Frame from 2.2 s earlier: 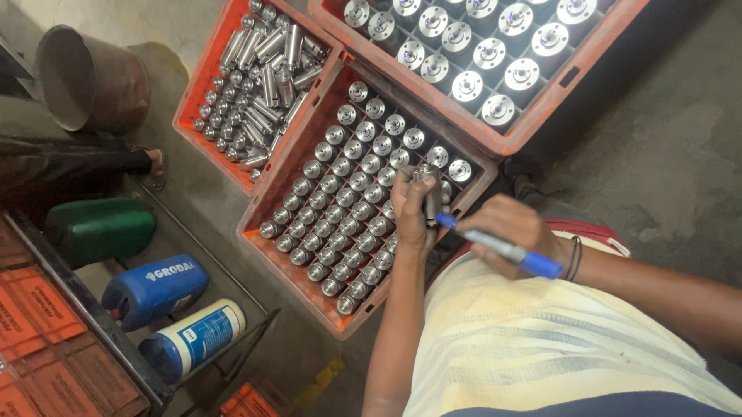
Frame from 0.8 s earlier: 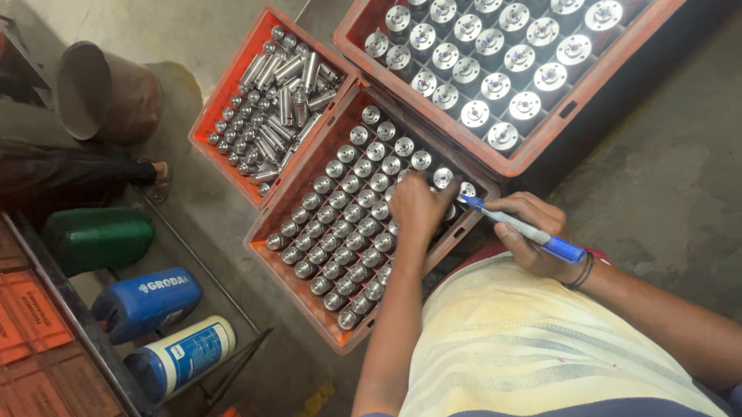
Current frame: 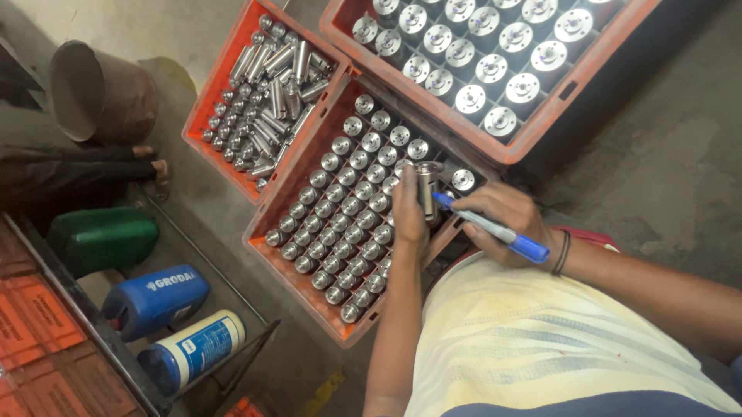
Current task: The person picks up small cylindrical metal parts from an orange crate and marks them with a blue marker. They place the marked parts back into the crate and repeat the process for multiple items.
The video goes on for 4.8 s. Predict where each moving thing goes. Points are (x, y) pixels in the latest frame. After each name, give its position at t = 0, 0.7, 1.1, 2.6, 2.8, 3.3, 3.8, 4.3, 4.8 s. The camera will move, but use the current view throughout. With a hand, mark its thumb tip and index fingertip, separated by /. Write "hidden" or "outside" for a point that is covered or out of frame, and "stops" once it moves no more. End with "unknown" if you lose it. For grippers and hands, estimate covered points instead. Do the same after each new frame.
blue marker: (492, 227) (521, 227) (520, 224) (529, 211) (541, 210) (522, 229) (503, 247) (554, 235) (527, 234)
small steel cylinder: (427, 190) (431, 173) (441, 165) stops
small steel cylinder: (463, 180) (463, 180) (463, 180) (463, 180) (463, 180) (420, 197) (427, 205) (461, 177) (461, 177)
small steel cylinder: (404, 170) (404, 170) (404, 170) (404, 170) (404, 170) (404, 170) (404, 170) (404, 170) (384, 187)
left hand: (407, 165)/(438, 171) (441, 180)/(425, 158) (459, 205)/(431, 198) (452, 201)/(446, 188) (453, 203)/(443, 176) (402, 188)/(415, 173) (429, 193)/(424, 186) (466, 211)/(446, 191) (401, 190)/(386, 178)
right hand: (468, 226)/(460, 209) (493, 221)/(487, 203) (495, 218)/(487, 202) (507, 203)/(497, 190) (516, 203)/(507, 189) (496, 227)/(487, 212) (479, 247)/(469, 232) (526, 229)/(513, 214) (495, 236)/(483, 220)

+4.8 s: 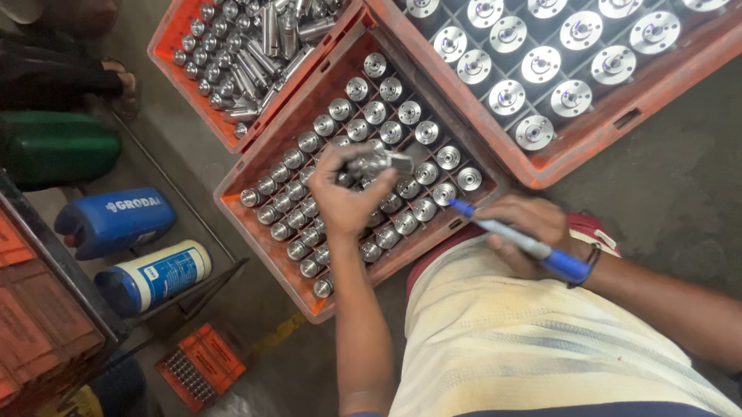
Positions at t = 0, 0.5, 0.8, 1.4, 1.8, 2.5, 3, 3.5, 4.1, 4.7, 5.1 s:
blue marker: (518, 240) (498, 236) (488, 249) (508, 224) (485, 227) (509, 221) (519, 205) (502, 203) (498, 213) (513, 194) (513, 187)
small steel cylinder: (380, 164) (422, 189) (418, 185) hidden hidden hidden hidden hidden hidden hidden hidden
small steel cylinder: (427, 132) (427, 132) (427, 132) (419, 142) (416, 181) (423, 148) (419, 130) stops
small steel cylinder: (391, 132) (391, 132) (391, 132) (391, 132) (391, 132) (391, 132) (374, 139) (426, 163) (395, 139) hidden hidden
left hand: (398, 168)/(383, 149) (405, 170)/(416, 158) (413, 164)/(419, 159) (435, 145)/(410, 127) (398, 155)/(421, 149) (437, 157)/(411, 132) (401, 130)/(376, 119) (413, 125)/(431, 120) (412, 147)/(389, 129) (450, 101)/(418, 101) (451, 101)/(419, 100)
right hand: (486, 235)/(477, 216) (468, 238)/(459, 222) (469, 238)/(459, 221) (478, 219)/(469, 199) (459, 228)/(450, 211) (485, 214)/(476, 195) (492, 199)/(483, 182) (474, 199)/(465, 181) (474, 207)/(466, 188) (487, 192)/(477, 175) (487, 185)/(478, 167)

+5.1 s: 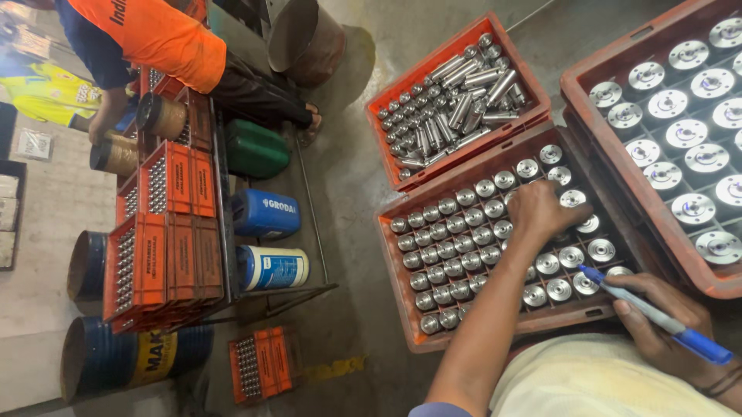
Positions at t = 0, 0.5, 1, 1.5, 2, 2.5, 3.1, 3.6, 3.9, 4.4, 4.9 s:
blue marker: (654, 314) (612, 318) (597, 323) (617, 328) (615, 319) (644, 306) (598, 305) (616, 308) (613, 308) (601, 301) (613, 301)
small steel cylinder: (560, 176) (548, 239) (545, 250) (568, 195) stops
small steel cylinder: (534, 192) (534, 192) (534, 192) (534, 192) (534, 192) (526, 192) (530, 235) (528, 200) hidden hidden hidden
small steel cylinder: (555, 178) (555, 178) (555, 178) (555, 178) (555, 178) (555, 178) (555, 178) (555, 178) (556, 179) (533, 214) (540, 227)
left hand: (600, 207)/(564, 197) (538, 218)/(547, 205) (533, 235)/(534, 222) (506, 204)/(480, 179) (518, 198)/(503, 187) (551, 200)/(524, 185) (508, 216)/(532, 222) (540, 219)/(518, 192) (571, 198)/(542, 188) (521, 198)/(547, 206) (544, 216)/(550, 210)
right hand: (620, 301)/(613, 279) (584, 307)/(580, 284) (569, 317)/(564, 296) (586, 316)/(582, 292) (583, 309)/(577, 286) (610, 293)/(605, 272) (571, 296)/(563, 277) (589, 297)/(583, 275) (585, 296)/(579, 274) (573, 289)/(570, 268) (584, 285)/(580, 268)

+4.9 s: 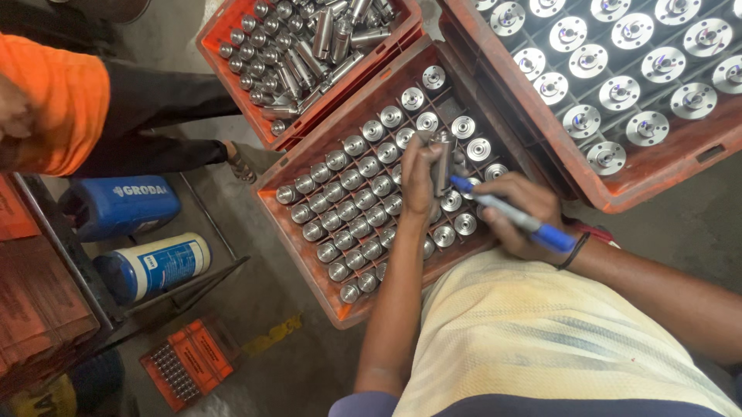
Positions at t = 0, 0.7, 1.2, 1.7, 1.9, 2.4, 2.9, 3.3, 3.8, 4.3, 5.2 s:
blue marker: (512, 213) (524, 211) (551, 194) (554, 193) (536, 201) (551, 190) (558, 184) (536, 198) (497, 200) (491, 207) (519, 197)
small steel cylinder: (442, 163) (431, 111) hidden hidden hidden hidden hidden hidden hidden hidden hidden
small steel cylinder: (413, 98) (413, 98) (428, 113) (443, 125) (442, 141) (457, 125) (439, 115) (426, 108) (410, 99) (410, 99) hidden
small steel cylinder: (434, 78) (434, 78) (434, 78) hidden hidden hidden hidden (446, 68) (427, 143) (430, 158) (444, 68)
left hand: (440, 143)/(444, 134) (458, 108)/(432, 90) (450, 74)/(413, 62) (442, 101)/(460, 92) (433, 128)/(460, 111) (457, 115)/(464, 108) (460, 64)/(442, 58) (470, 62)/(441, 62) (409, 129)/(426, 112) (427, 144)/(427, 126) (317, 239)/(297, 235)
right hand: (487, 204)/(481, 189) (498, 205)/(490, 187) (524, 188)/(518, 171) (519, 189)/(520, 167) (502, 195)/(501, 180) (525, 196)/(521, 174) (527, 180)/(522, 162) (508, 192)/(502, 177) (473, 196)/(468, 177) (470, 203)/(464, 184) (499, 198)/(491, 181)

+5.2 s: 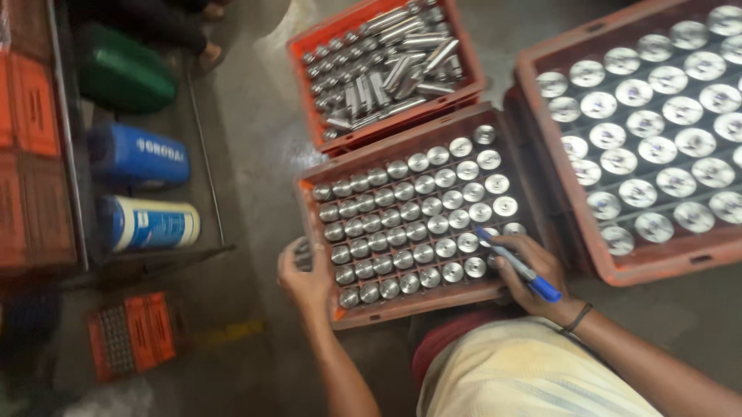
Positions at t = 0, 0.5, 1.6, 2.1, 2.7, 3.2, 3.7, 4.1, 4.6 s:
blue marker: (517, 264) (540, 236) hidden (301, 279) (178, 285) (102, 288) (187, 334) (273, 363) outside
orange divided crate of metal cylinders: (415, 215) (429, 221) (315, 253) (225, 316) (95, 346) (85, 341) stops
left hand: (321, 245)/(304, 236) (366, 219)/(360, 215) (313, 243)/(326, 243) (200, 328)/(221, 323) (99, 373)/(119, 373) (85, 379)/(107, 372) (156, 372)/(169, 376) (184, 366)/(189, 368) (268, 317)/(266, 316)
right hand: (500, 260)/(496, 243) (516, 225)/(521, 201) unknown

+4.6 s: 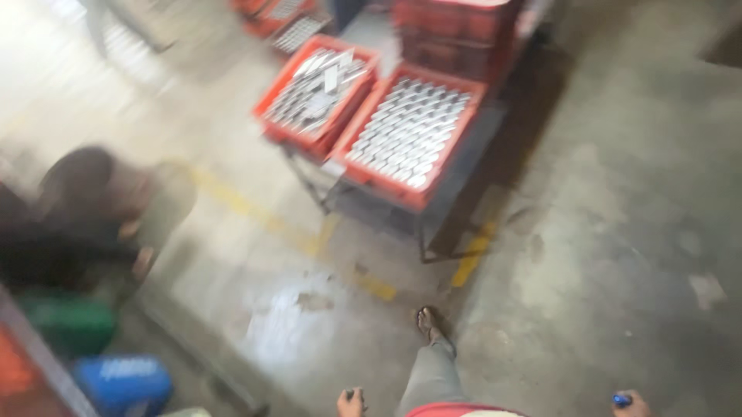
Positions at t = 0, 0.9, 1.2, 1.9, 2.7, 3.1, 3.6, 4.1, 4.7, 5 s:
blue marker: (621, 401) (537, 68) (484, 87) outside (562, 64) (537, 97) (511, 66) (500, 88) (471, 62) (486, 70)
orange divided crate of metal cylinders: (458, 6) (458, 6) (470, 16) (483, 57) (459, 136) (449, 160) (419, 144) (420, 159) (387, 145) (387, 144)
left hand: (365, 357)/(363, 364) (435, 103)/(430, 101) (441, 77)/(423, 83) (500, 95)/(464, 96) (415, 188)/(395, 181) (402, 198)/(385, 194) (372, 179)/(364, 179) (387, 202)/(365, 203) (349, 172)/(338, 170) (353, 179)/(344, 180)
right hand: (592, 382)/(603, 366) (506, 81)/(520, 57) (487, 93)/(468, 84) outside (538, 80)/(558, 68) (513, 109)/(528, 99) (486, 70)/(491, 65) (484, 97)/(488, 92) (452, 74)/(459, 56) (467, 81)/(472, 68)

